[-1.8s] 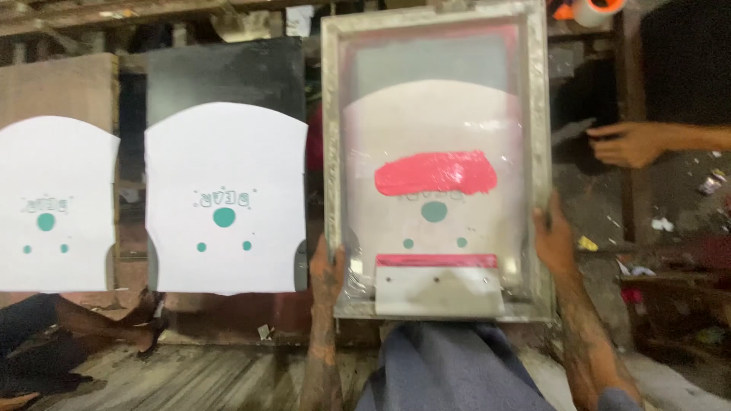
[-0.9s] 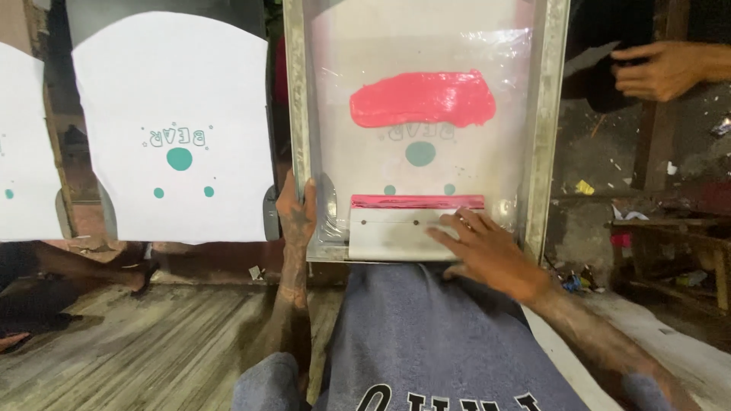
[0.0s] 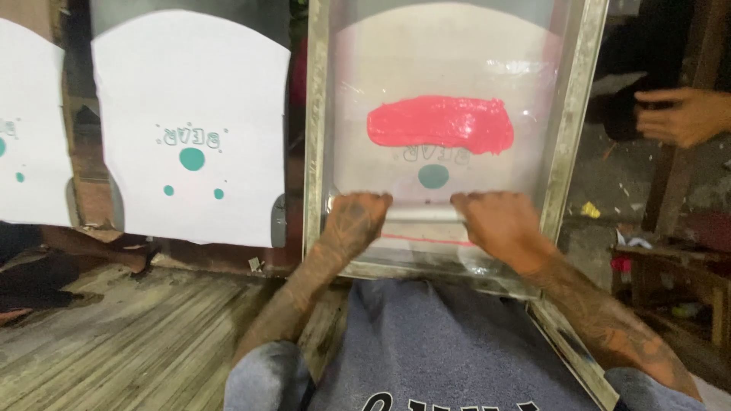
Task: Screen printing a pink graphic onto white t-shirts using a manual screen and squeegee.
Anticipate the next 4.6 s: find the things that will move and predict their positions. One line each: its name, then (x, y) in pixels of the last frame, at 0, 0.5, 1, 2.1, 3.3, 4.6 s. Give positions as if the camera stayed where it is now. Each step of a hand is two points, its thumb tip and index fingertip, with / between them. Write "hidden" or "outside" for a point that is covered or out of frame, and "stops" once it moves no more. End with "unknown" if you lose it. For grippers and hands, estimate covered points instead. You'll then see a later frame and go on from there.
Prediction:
metal-handled squeegee: (423, 211) (436, 132) (429, 191) (431, 142) (418, 246) (421, 239)
left hand: (375, 222)/(378, 216) (386, 135)/(390, 132) (380, 199)/(386, 193) (379, 142)/(386, 139) (383, 240)/(385, 239) (381, 234)/(385, 231)
right hand: (472, 229)/(465, 215) (478, 149)/(471, 138) (466, 206)/(466, 198) (470, 146)/(464, 149) (456, 265)/(444, 242) (455, 262)/(444, 240)

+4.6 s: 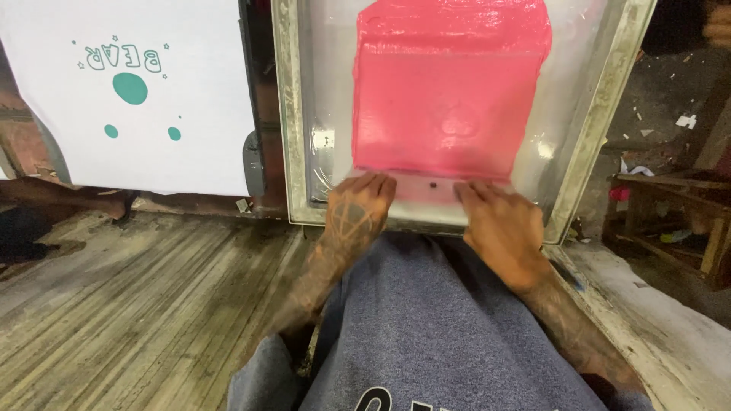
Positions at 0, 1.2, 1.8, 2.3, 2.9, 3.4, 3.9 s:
metal-framed printing screen: (450, 51) (450, 51) (454, 56) (455, 60) (434, 112) (258, 292) (309, 357)
metal-handled squeegee: (432, 198) (427, 314) (429, 319) (430, 331) outside outside outside
left hand: (381, 192)/(386, 189) (389, 354)/(387, 303) (285, 259)/(275, 247) (279, 270)/(271, 255) (232, 399)/(248, 390) outside outside
right hand: (474, 226)/(461, 198) (450, 351)/(454, 319) (594, 304)/(635, 274) (605, 317)/(643, 285) outside/(663, 398) outside outside

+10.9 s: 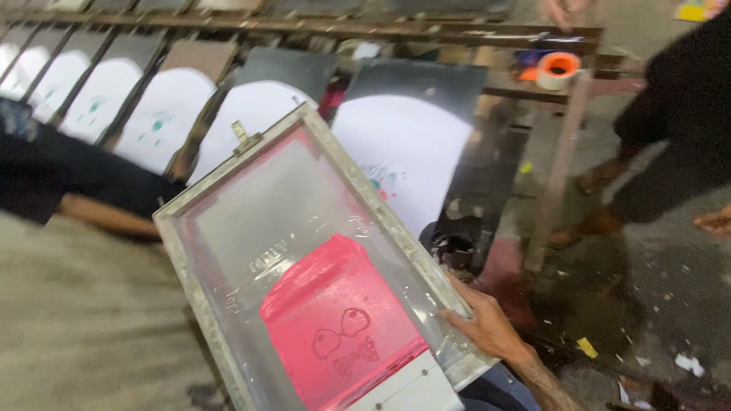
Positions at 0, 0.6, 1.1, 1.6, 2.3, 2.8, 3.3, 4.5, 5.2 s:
metal-framed printing screen: (320, 274) (323, 274) (327, 272) (312, 271) (327, 259) (333, 252) (343, 267) (329, 254) (329, 254)
metal-handled squeegee: (405, 394) (375, 402) (373, 397) outside (371, 406) (377, 394) (378, 405) (330, 343) (338, 340)
right hand: (441, 313)/(448, 272) (432, 310)/(436, 273) (425, 305)/(431, 267) (414, 312)/(421, 275) (414, 310)/(426, 270) (421, 299)/(428, 275) outside/(406, 366) (368, 334)/(358, 326) (355, 327)/(347, 323)

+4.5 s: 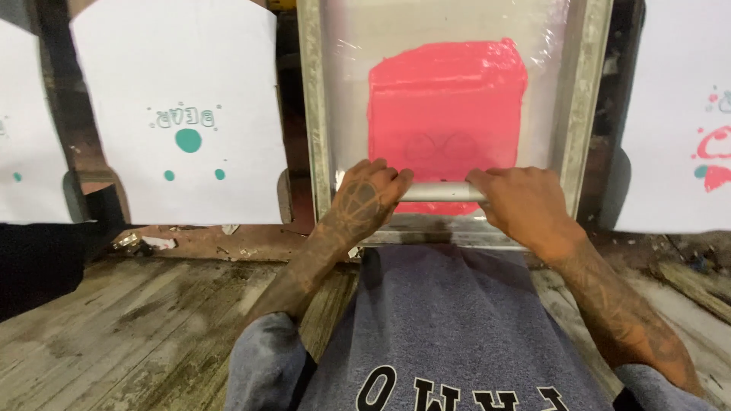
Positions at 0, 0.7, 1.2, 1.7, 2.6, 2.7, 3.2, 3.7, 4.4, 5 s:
metal-handled squeegee: (440, 191) (437, 188) (436, 99) (442, 85) (437, 208) (442, 178) (440, 122) (442, 208) (445, 134) (441, 237)
left hand: (393, 195)/(404, 178) (411, 190)/(412, 184) (405, 101)/(409, 97) (397, 92)/(410, 81) (395, 216)/(401, 207) (394, 181)/(400, 177) (394, 135)/(402, 124) (400, 209)/(409, 198) (398, 142)/(406, 135) (401, 245)/(408, 233)
right hand: (488, 208)/(481, 192) (467, 188)/(458, 178) (475, 89)/(463, 89) (489, 106)/(475, 81) (475, 230)/(467, 203) (480, 196)/(478, 176) (474, 138)/(478, 127) (478, 225)/(478, 205) (469, 150)/(483, 143) (479, 257)/(466, 232)

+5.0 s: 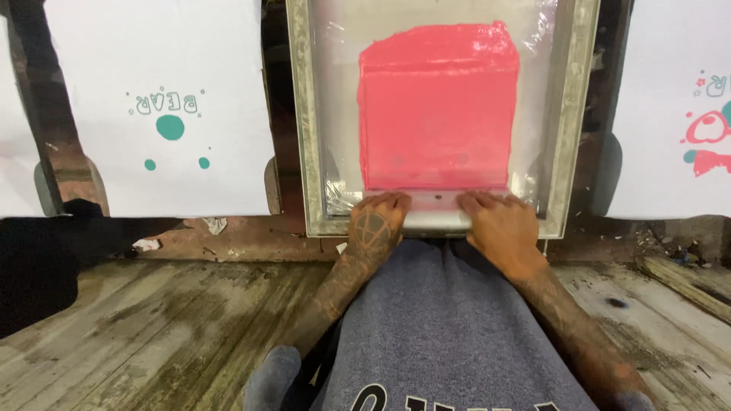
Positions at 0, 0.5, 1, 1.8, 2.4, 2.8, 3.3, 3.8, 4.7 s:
metal-framed printing screen: (439, 63) (439, 63) (418, 86) (455, 98) (469, 100) (456, 76) (451, 70) (441, 58) (461, 40)
metal-handled squeegee: (436, 211) (432, 234) (423, 242) (444, 278) (442, 268) (452, 246) (461, 238) (456, 229) (478, 201)
left hand: (395, 221)/(402, 207) (403, 250)/(407, 225) (281, 226)/(286, 209) (306, 223)/(310, 234) (322, 200)/(322, 210) (330, 177)/(334, 178) (326, 189)/(338, 187) (320, 180)/(327, 179) (355, 168)/(351, 191)
right hand: (476, 232)/(462, 205) (460, 253)/(453, 227) (529, 190)/(547, 170) (570, 224)/(575, 212) (585, 238)/(587, 245) (586, 214)/(586, 200) (597, 185)/(592, 177) (588, 170)/(608, 147) (512, 220)/(508, 196)

